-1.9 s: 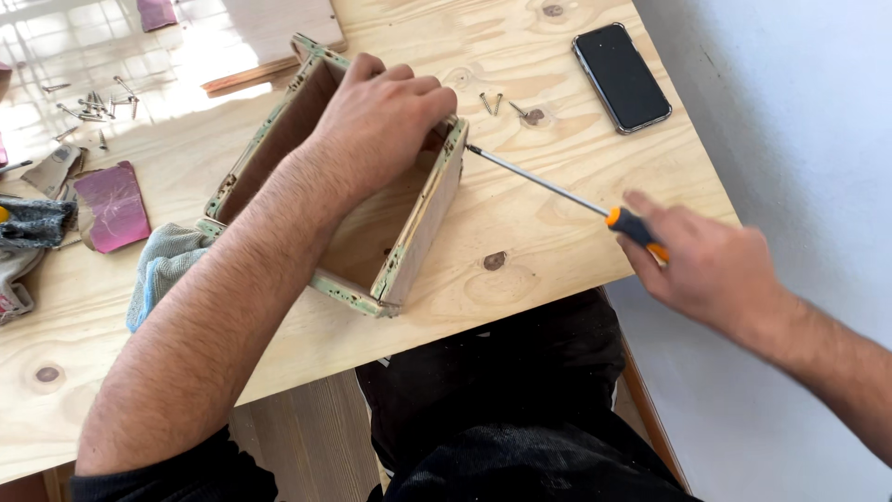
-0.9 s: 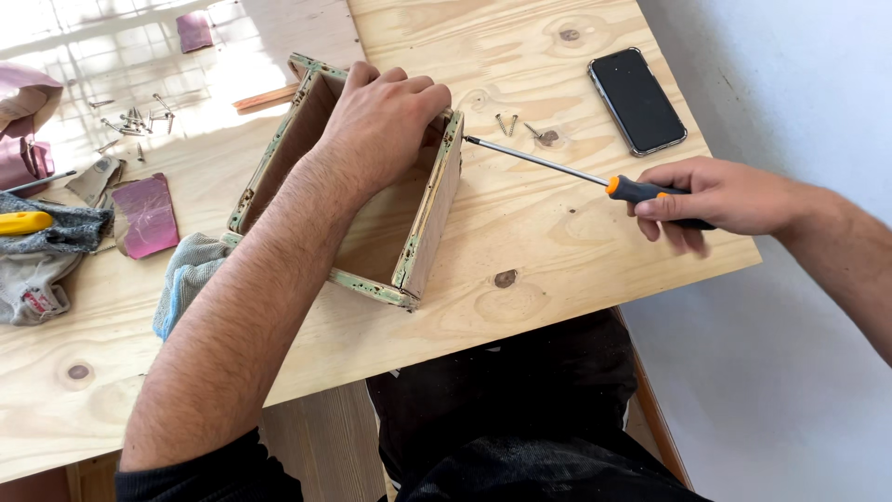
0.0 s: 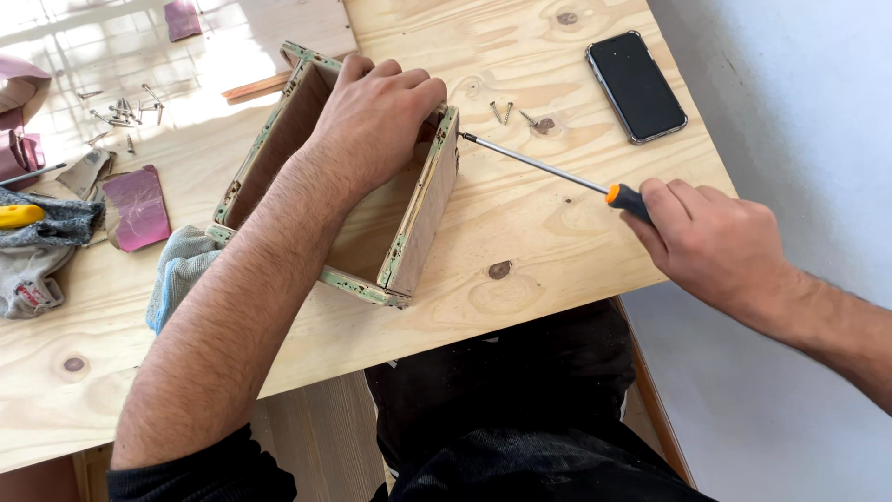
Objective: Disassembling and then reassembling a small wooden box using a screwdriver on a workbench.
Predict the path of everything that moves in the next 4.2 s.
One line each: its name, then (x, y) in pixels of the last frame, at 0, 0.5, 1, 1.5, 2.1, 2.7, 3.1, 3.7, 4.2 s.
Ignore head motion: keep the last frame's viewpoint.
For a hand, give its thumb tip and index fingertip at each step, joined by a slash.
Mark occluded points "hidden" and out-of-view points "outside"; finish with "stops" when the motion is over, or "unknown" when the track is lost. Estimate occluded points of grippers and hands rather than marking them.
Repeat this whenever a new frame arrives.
right hand: (620, 211)/(649, 204) (629, 234)/(641, 246) (635, 238)/(639, 249) (636, 232)/(624, 229) (637, 239)/(631, 233) (642, 222)/(644, 233) (648, 212)/(661, 211) (640, 232)/(645, 247) (655, 233)/(660, 213)

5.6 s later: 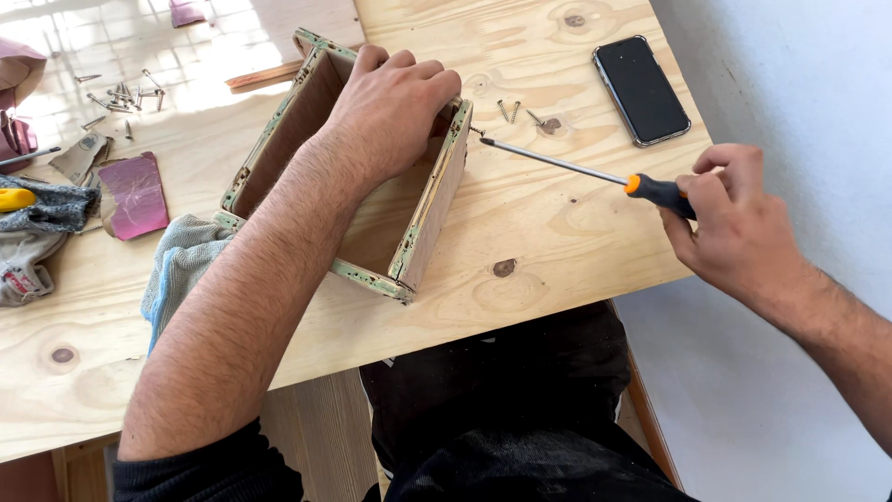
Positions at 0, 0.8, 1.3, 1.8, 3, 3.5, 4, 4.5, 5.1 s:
screwdriver with black and orange handle: (616, 180) (616, 191) (617, 201) (614, 193) (618, 179) (618, 182) (625, 179) (628, 174) (639, 164)
small metal screw: (477, 130) (478, 132) (477, 131) (475, 131) (477, 131) (478, 130) (479, 131) (480, 131) (495, 124)
right hand: (666, 210)/(684, 189) (665, 225)/(645, 196) (662, 223)/(651, 243) (671, 228)/(662, 223) (672, 216)/(682, 185) (669, 218)/(684, 190) (674, 204)/(698, 184) (677, 205)/(690, 175) (673, 192)/(681, 174)

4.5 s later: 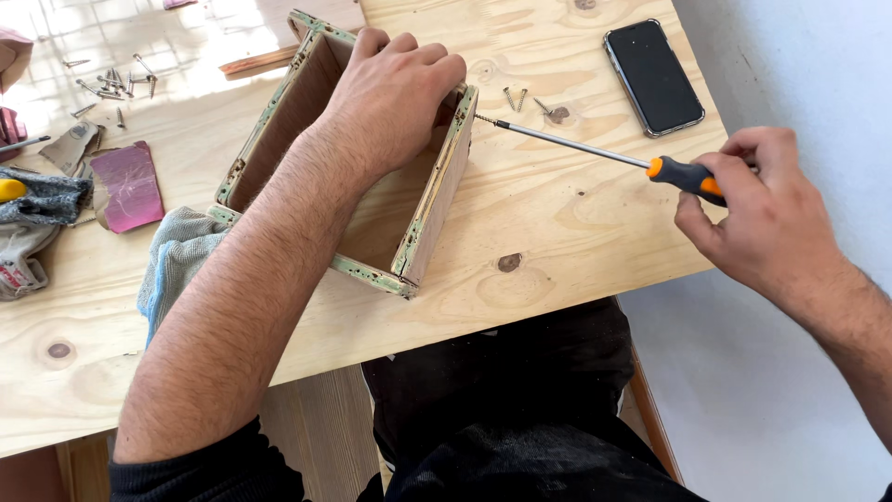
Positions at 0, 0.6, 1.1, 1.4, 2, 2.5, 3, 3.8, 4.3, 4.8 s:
screwdriver with black and orange handle: (638, 165) (650, 154) (559, 155) (568, 170) (583, 199) (586, 195) (584, 193) (584, 189) (588, 184) (587, 192)
small metal screw: (485, 119) (500, 111) (517, 111) stops
right hand: (689, 197)/(704, 165) (685, 183)/(694, 165) (584, 202)/(571, 197) (597, 205)/(596, 183) (621, 228)/(606, 208) (627, 223)/(605, 208) (621, 221)/(602, 206) (605, 206)/(625, 188) (609, 202)/(642, 202) (616, 217)/(627, 222)

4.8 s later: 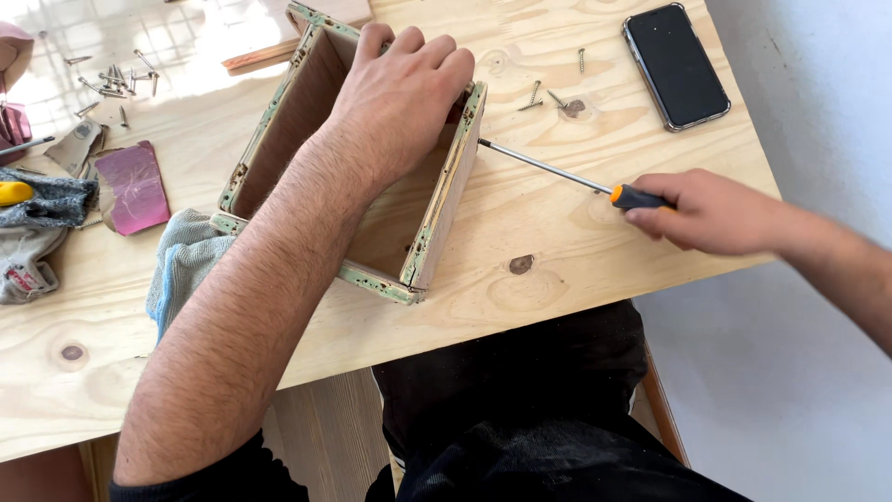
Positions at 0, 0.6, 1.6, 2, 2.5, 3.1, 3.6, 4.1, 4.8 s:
right hand: (632, 217)/(643, 221) (632, 223)/(657, 224) (628, 230)/(637, 240) (633, 231)/(639, 247) (645, 216)/(655, 217) (645, 216)/(654, 218) (649, 201)/(662, 179) (660, 185)/(667, 178) (655, 207)/(667, 193)

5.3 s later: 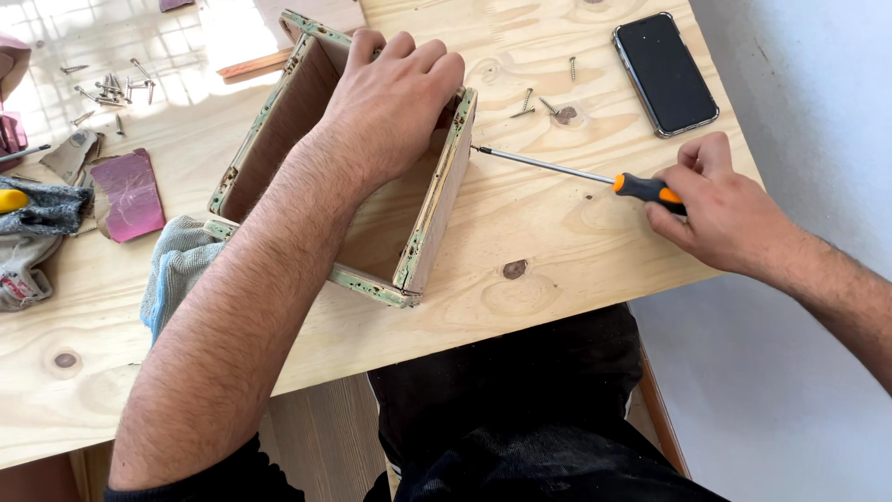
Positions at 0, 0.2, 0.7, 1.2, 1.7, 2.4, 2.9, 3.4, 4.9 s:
right hand: (652, 213)/(671, 199) (653, 205)/(674, 190) (653, 206)/(669, 181) (653, 212)/(671, 191) (655, 205)/(676, 189) (650, 227)/(629, 205) stops

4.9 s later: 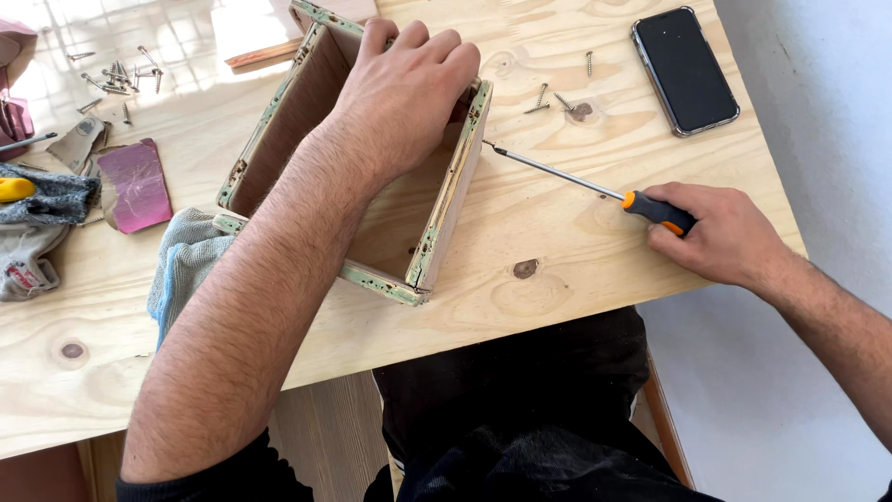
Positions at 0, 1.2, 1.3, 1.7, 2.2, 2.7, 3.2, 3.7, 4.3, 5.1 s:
right hand: (665, 231)/(638, 204) (661, 226)/(636, 199) (663, 224)/(636, 199) (662, 221)/(640, 194) (664, 218)/(635, 196) (669, 216)/(637, 194) (663, 219)/(632, 197) (665, 219)/(635, 196) (671, 215)/(661, 220) (667, 220)/(675, 191)

